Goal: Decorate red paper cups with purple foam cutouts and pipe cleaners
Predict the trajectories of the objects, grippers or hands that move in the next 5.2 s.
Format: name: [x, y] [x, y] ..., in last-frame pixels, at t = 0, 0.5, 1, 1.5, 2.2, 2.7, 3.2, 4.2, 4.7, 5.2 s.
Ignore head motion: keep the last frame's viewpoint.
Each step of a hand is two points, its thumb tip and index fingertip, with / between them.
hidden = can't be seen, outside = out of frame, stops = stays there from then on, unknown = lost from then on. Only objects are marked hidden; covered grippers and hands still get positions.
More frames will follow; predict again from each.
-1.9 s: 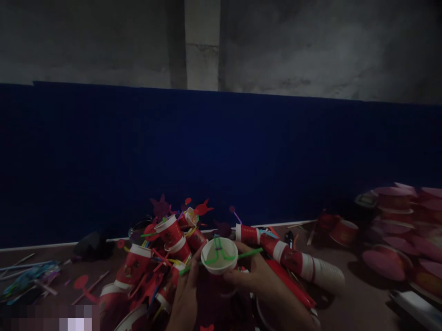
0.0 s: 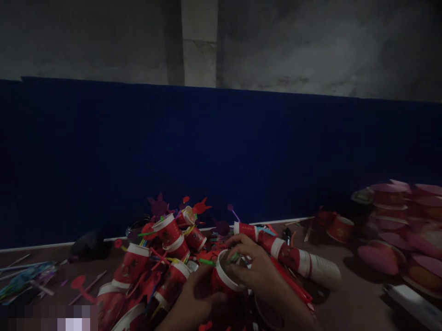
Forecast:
red paper cup with green straws: [222, 274] [224, 273] [224, 273] [226, 277] [215, 262] [217, 265] [226, 269] [219, 260] [220, 264] [221, 254]
left hand: [229, 294]/[229, 267] [227, 293]/[220, 269] [227, 291]/[222, 252] [230, 295]/[221, 259] [209, 267]/[207, 249] [211, 271]/[213, 260] [230, 293]/[221, 248] [205, 269]/[205, 258] unknown
right hand: [231, 267]/[227, 267] [234, 269]/[230, 267] [237, 264]/[226, 254] [233, 277]/[223, 273] [233, 253]/[232, 254] [239, 242]/[232, 249] [234, 261]/[231, 258] [221, 278]/[212, 242] [223, 277]/[218, 259] [220, 262]/[216, 249]

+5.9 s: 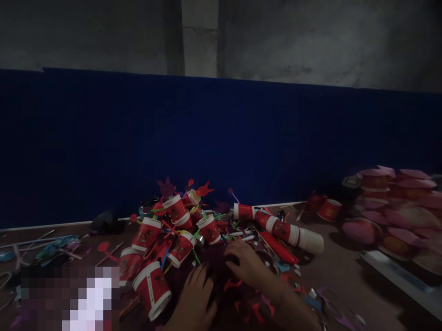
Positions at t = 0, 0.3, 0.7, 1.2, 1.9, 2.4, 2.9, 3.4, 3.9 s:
small clear tape roll: [198, 239] [198, 239] [198, 239] [198, 239] [198, 239] [198, 239] [198, 239] [202, 254] [210, 262]
dark purple foam sheet: [215, 271] [208, 272] [214, 264] [220, 264] [215, 275] [215, 277] [226, 277] [225, 281] [229, 285]
left hand: [211, 300]/[218, 276] [233, 319]/[240, 302] [224, 300]/[225, 289] [211, 288]/[213, 268] [214, 292]/[216, 287] unknown
right hand: [229, 263]/[222, 257] [227, 277]/[221, 257] [235, 262]/[232, 247] [243, 253]/[238, 249] [227, 275]/[221, 275] [236, 268]/[221, 260] [257, 252]/[249, 251] [246, 253]/[240, 255] [246, 251]/[235, 243]

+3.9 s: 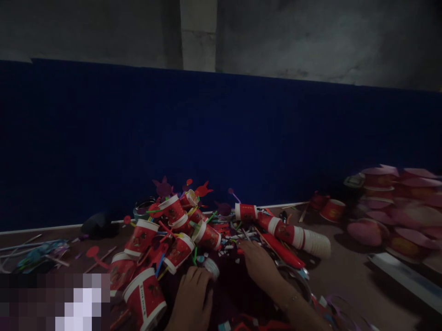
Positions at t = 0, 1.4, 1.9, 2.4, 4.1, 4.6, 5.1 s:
small clear tape roll: [211, 268] hidden [199, 267] hidden [201, 305] [201, 305] [191, 282]
dark purple foam sheet: [231, 292] [222, 297] [216, 292] [218, 298] stops
right hand: [248, 254]/[236, 246] [230, 271]/[227, 275] [238, 292]/[234, 287] [246, 295]/[245, 299] [234, 260]/[228, 261] [232, 257]/[228, 257] [244, 254]/[230, 235]

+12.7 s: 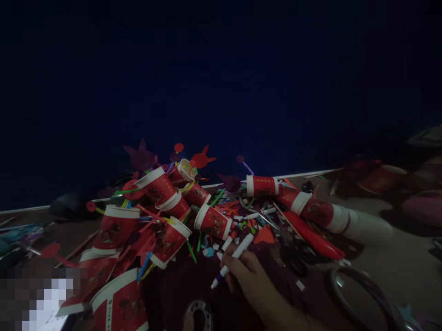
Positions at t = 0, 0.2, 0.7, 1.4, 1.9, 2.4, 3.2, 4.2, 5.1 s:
small clear tape roll: [199, 317] [198, 316] [199, 318] [200, 318] [200, 324] outside outside outside [203, 330]
white marker pen: [233, 260] [231, 262] [221, 315] [223, 322] outside outside outside outside [261, 309]
left hand: [186, 267]/[185, 254] [164, 182]/[167, 188] [175, 207]/[180, 196] outside outside outside outside/[198, 329] outside/[197, 325] outside
right hand: [223, 254]/[224, 264] [220, 258]/[222, 270] outside/[198, 308] outside/[195, 305] outside unknown

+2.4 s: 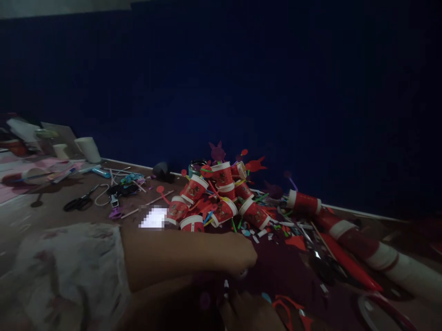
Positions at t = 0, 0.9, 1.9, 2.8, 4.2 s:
small clear tape roll: [242, 272] [242, 271] [241, 270] [242, 269] [261, 276]
white marker pen: [262, 290] [228, 295] [265, 310] [289, 273] [305, 253]
left hand: [239, 269]/[237, 270] [239, 268]/[238, 267] [240, 269]/[236, 266] [234, 269]/[233, 269] [262, 298]/[265, 257]

